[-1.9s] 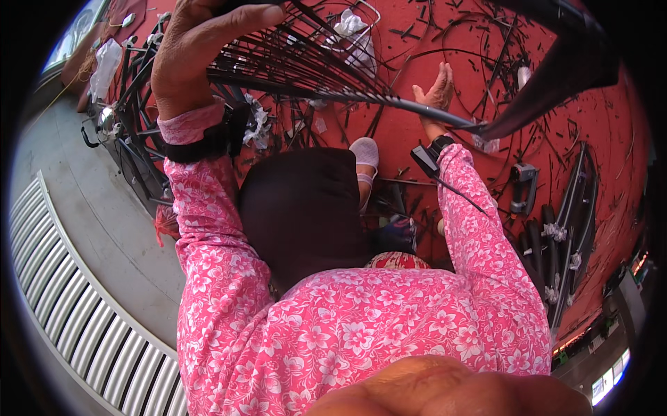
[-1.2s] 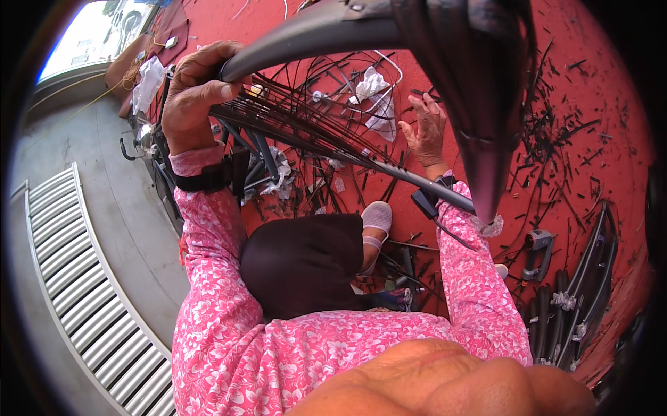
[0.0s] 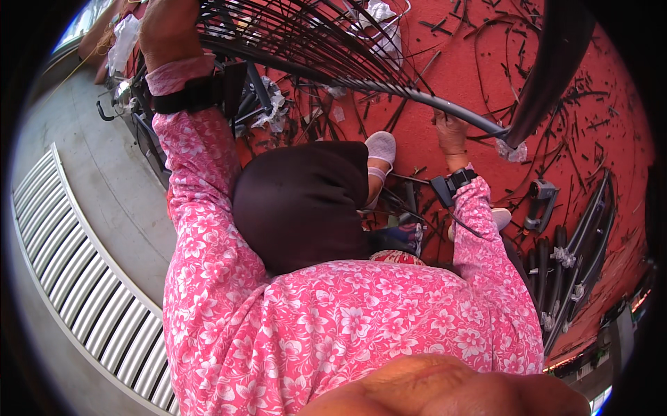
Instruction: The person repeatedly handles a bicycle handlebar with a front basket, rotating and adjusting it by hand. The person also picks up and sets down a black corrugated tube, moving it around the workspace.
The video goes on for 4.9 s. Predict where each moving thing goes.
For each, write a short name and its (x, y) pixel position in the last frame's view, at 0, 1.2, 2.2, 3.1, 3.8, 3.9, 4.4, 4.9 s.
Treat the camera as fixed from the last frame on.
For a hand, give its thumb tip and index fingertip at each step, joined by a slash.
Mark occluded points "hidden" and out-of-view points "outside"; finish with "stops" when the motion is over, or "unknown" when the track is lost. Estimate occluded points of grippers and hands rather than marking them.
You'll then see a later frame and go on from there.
black metal frame with woven rattan strands: (339, 52) (449, 126) (458, 155) (417, 192) (445, 223) (456, 219) (492, 176) (487, 173)
long dark rattan strand: (425, 85) (501, 188) (470, 278) (462, 306) (492, 310) (492, 298) (494, 246) (469, 181)
left hand: outside (511, 95)/(511, 75) (487, 119)/(485, 99) (408, 245)/(410, 204) (447, 238)/(455, 212) (461, 237)/(467, 209) (508, 204)/(498, 159) (509, 202)/(500, 156)
right hand: (432, 106)/(433, 106) (490, 223)/(492, 212) (480, 299)/(487, 290) (469, 321)/(472, 317) (493, 346)/(497, 334) (494, 343)/(498, 333) (518, 279)/(527, 268) (504, 145)/(508, 128)

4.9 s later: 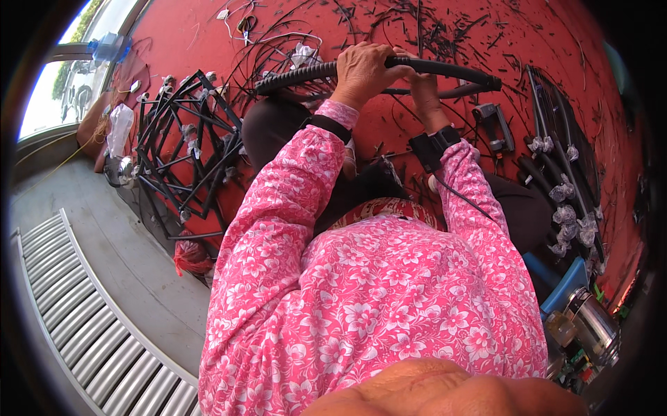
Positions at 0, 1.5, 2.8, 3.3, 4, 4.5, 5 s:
black metal frame with woven rattan strands: (388, 69) (395, 69) (370, 64) (309, 53) (264, 65) (272, 58) (282, 52)
long dark rattan strand: (401, 104) (413, 39) (443, 42) (496, 73) (540, 91) (536, 111) hidden
left hand: (412, 72)/(389, 58) (413, 75)/(391, 60) (414, 49)/(414, 35) (277, 2)/outside (201, 27)/(193, 26) (225, 17)/(217, 16) (260, 12)/(249, 2)
right hand: (401, 64)/(398, 55) (412, 20)/(419, 20) (463, 45)/(462, 33) (639, 193)/(640, 191) (644, 266)/(638, 287) (637, 147)/(635, 140) unknown

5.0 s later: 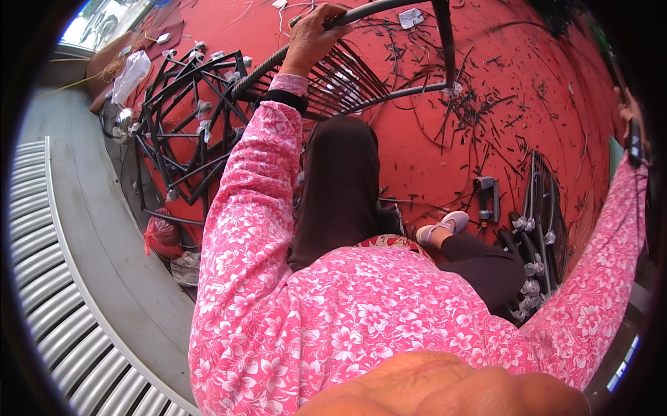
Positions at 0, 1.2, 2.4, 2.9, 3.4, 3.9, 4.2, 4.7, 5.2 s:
black metal frame with woven rattan strands: (349, 75) (379, 76) (389, 75) (393, 68) (382, 63) (375, 66) (375, 65) (391, 64) (422, 103)
long dark rattan strand: hidden (367, 122) (419, 117) (419, 82) (374, 92) (400, 107) (395, 109) (392, 124) (456, 116)
left hand: (349, 27)/(342, 11) (382, 43)/(378, 27) (376, 43)/(371, 28) (364, 41)/(358, 22) (341, 17)/outside (336, 14)/outside (336, 12)/outside (377, 19)/(379, 7) (462, 85)/(460, 71)

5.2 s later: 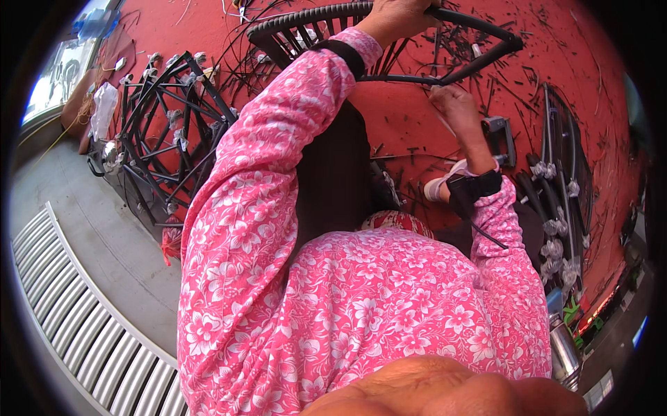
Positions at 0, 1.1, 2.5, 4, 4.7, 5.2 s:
black metal frame with woven rattan strands: (386, 52) (395, 81) (396, 88) (372, 85) (308, 67) (296, 76)
long dark rattan strand: (436, 57) (467, 72) (467, 76) (438, 49) (426, 62) (434, 73)
left hand: (432, 20)/(424, 3) (430, 84)/(424, 56) (438, 92)/(427, 68) (444, 92)/(437, 73) (283, 31)/(267, 16) (259, 67)/(244, 48)
right hand: (432, 91)/(427, 95) (488, 66)/(487, 68) (489, 70)/(495, 67) (436, 40)/(441, 34) (464, 73)/(460, 70) (449, 91)/(461, 91)

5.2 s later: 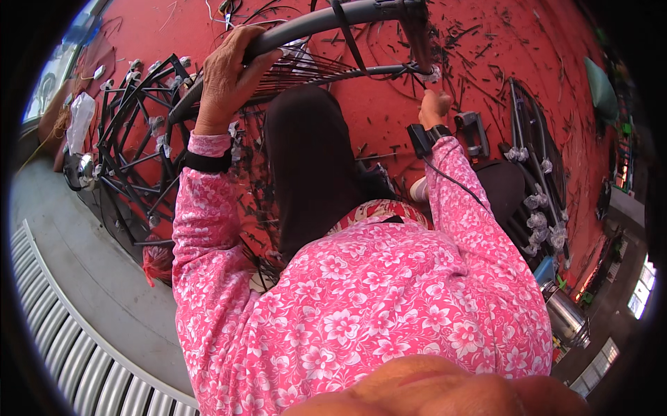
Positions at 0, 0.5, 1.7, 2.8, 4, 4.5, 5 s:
black metal frame with woven rattan strands: (313, 62) (296, 61) (302, 46) (283, 59) (266, 56) (250, 60) (268, 60)
long dark rattan strand: (412, 75) (413, 94) (415, 109) (389, 57) (538, 58) (543, 166) hidden
left hand: (280, 51)/(265, 32) (265, 45)/(251, 28) (293, 0)/outside (262, 36)/(238, 33) (221, 5)/(213, 11) (192, 18)/(179, 34) (234, 31)/(212, 31)
right hand: (427, 90)/(437, 89) (427, 87)/(426, 91) (478, 170)/(431, 151) (435, 102)/(436, 97) (622, 229)/(618, 226) (596, 204)/(595, 199) unknown

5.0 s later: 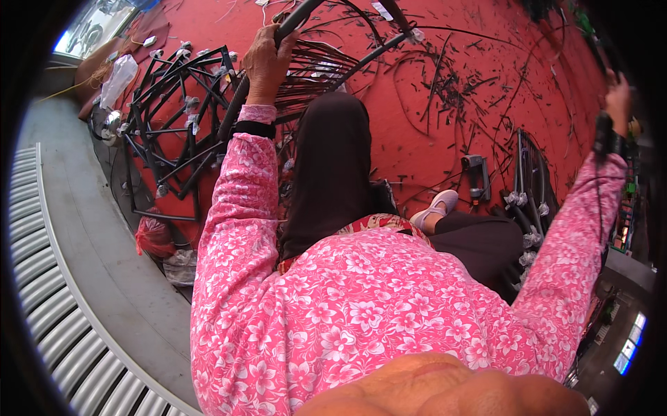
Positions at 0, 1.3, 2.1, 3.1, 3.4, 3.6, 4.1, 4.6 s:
black metal frame with woven rattan strands: (318, 64) (354, 74) (323, 71) (315, 59) (337, 61) (355, 66) (320, 61) (301, 62)
long dark rattan strand: hidden (431, 89) (420, 97) (443, 119) (451, 109) (426, 87) (481, 120) (551, 155)
left hand: (300, 32)/(280, 28) (355, 59)/(341, 43) (303, 79)/(292, 63) (294, 18)/(279, 14) (342, 31)/(325, 20) (365, 43)/(349, 30) (301, 3)/(290, 5) (265, 5)/(258, 5)

